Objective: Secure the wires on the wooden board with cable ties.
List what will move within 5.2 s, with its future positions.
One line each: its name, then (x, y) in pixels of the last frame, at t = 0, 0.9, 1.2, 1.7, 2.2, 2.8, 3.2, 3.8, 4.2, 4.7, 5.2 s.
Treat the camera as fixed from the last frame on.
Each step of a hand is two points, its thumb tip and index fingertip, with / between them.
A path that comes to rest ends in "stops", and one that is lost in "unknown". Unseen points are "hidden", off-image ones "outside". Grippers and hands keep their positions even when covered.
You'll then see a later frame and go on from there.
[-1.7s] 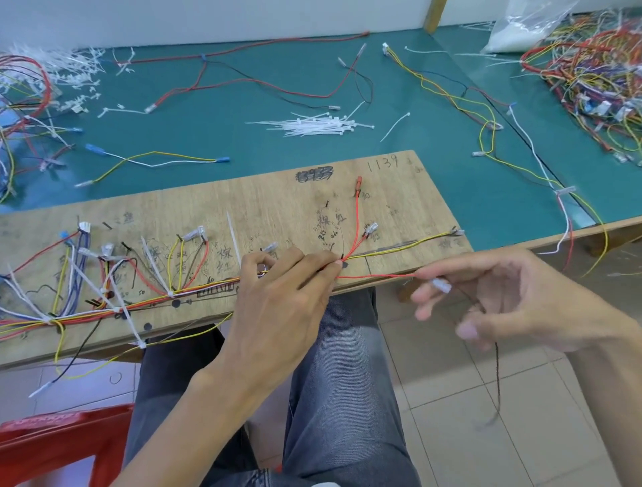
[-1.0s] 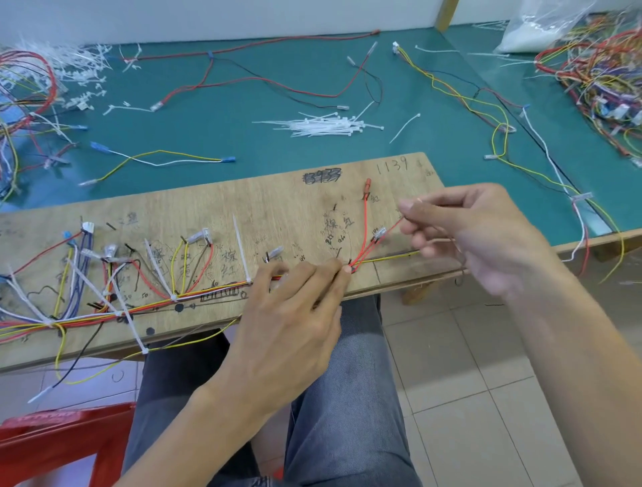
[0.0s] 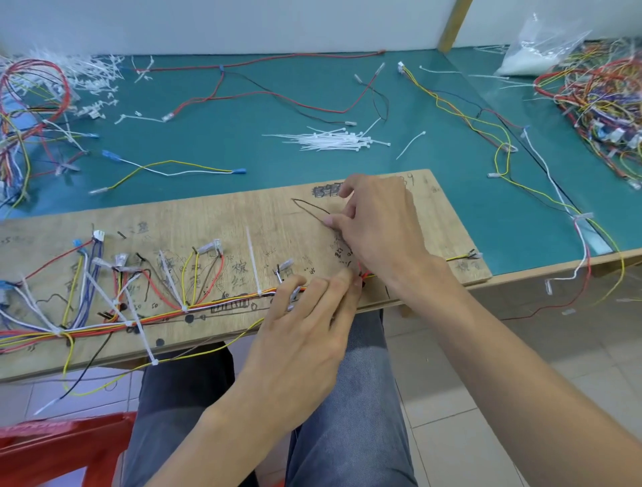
red and brown wire with white connectors: (329, 214) (319, 217) (345, 221) (344, 256) (369, 293) (402, 280) (401, 277) (398, 277) (383, 276) stops
white cable tie: (410, 144) (410, 144) (410, 144) (410, 144) (410, 144) (410, 144) (410, 144) (410, 144) (410, 144) (413, 145) (386, 150)
left hand: (324, 326)/(343, 272) (312, 333)/(332, 306) (309, 329)/(327, 306) (314, 331)/(332, 299) (320, 320)/(348, 280) (333, 315)/(356, 278) (333, 314)/(359, 274) (333, 319)/(364, 278) (325, 306)/(343, 285) (325, 304)/(342, 287) (358, 241)/(355, 223)
right hand: (324, 212)/(343, 201) (361, 281)/(342, 280) (351, 282)/(326, 280) (361, 282)/(352, 279) (375, 304)/(375, 301) (474, 245)/(489, 234) (475, 252)/(478, 246) (482, 266)/(466, 252) (428, 180)/(424, 186) (425, 138)/(435, 135) (390, 117)/(387, 108)

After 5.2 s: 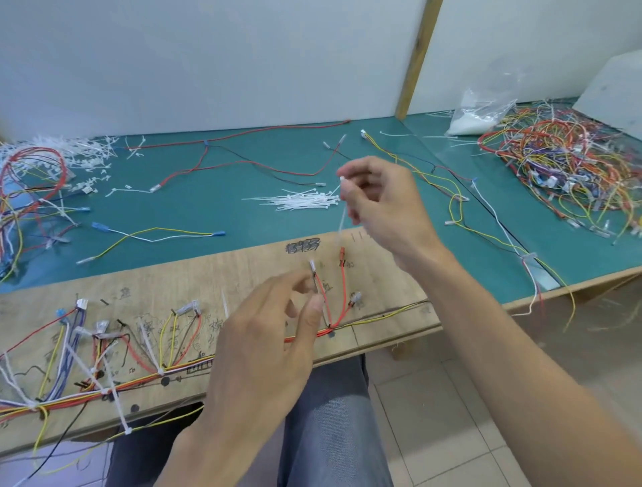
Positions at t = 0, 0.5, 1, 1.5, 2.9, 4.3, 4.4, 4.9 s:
white cable tie: (344, 213) (325, 281) (338, 285) (330, 294) (329, 310) (325, 321) stops
left hand: (318, 298)/(316, 281) (314, 322)/(319, 327) (319, 330)/(311, 326) (300, 333)/(303, 322) (332, 323)/(304, 304) (326, 309)/(325, 313) (325, 308)/(324, 312) (314, 299)/(318, 313)
right hand: (344, 187)/(340, 181) (319, 306)/(315, 290) (331, 288)/(329, 283) (321, 308)/(326, 300) (331, 315)/(328, 301) (324, 327)/(326, 312) (325, 327)/(327, 313) (322, 316)/(321, 319)

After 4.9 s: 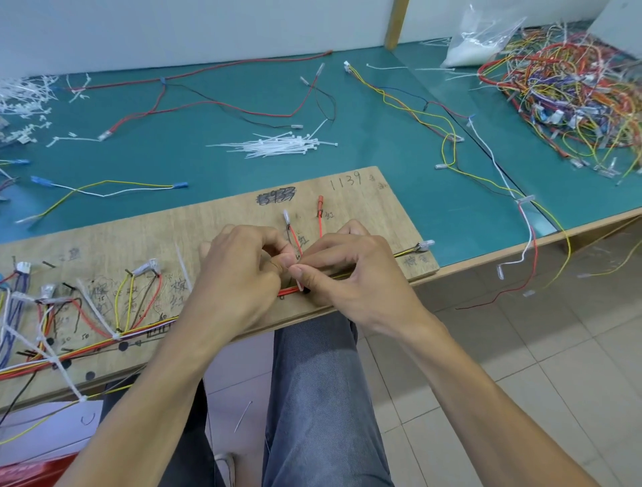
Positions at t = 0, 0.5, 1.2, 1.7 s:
white cable tie: (298, 271) (295, 261) (295, 262) (289, 250)
left hand: (285, 253)/(289, 267) (283, 235)/(294, 244) (276, 243)/(289, 245) (295, 264)/(282, 220)
right hand: (293, 271)/(293, 274) (296, 283)/(297, 281) (296, 285)/(298, 285) (296, 288)/(296, 262)

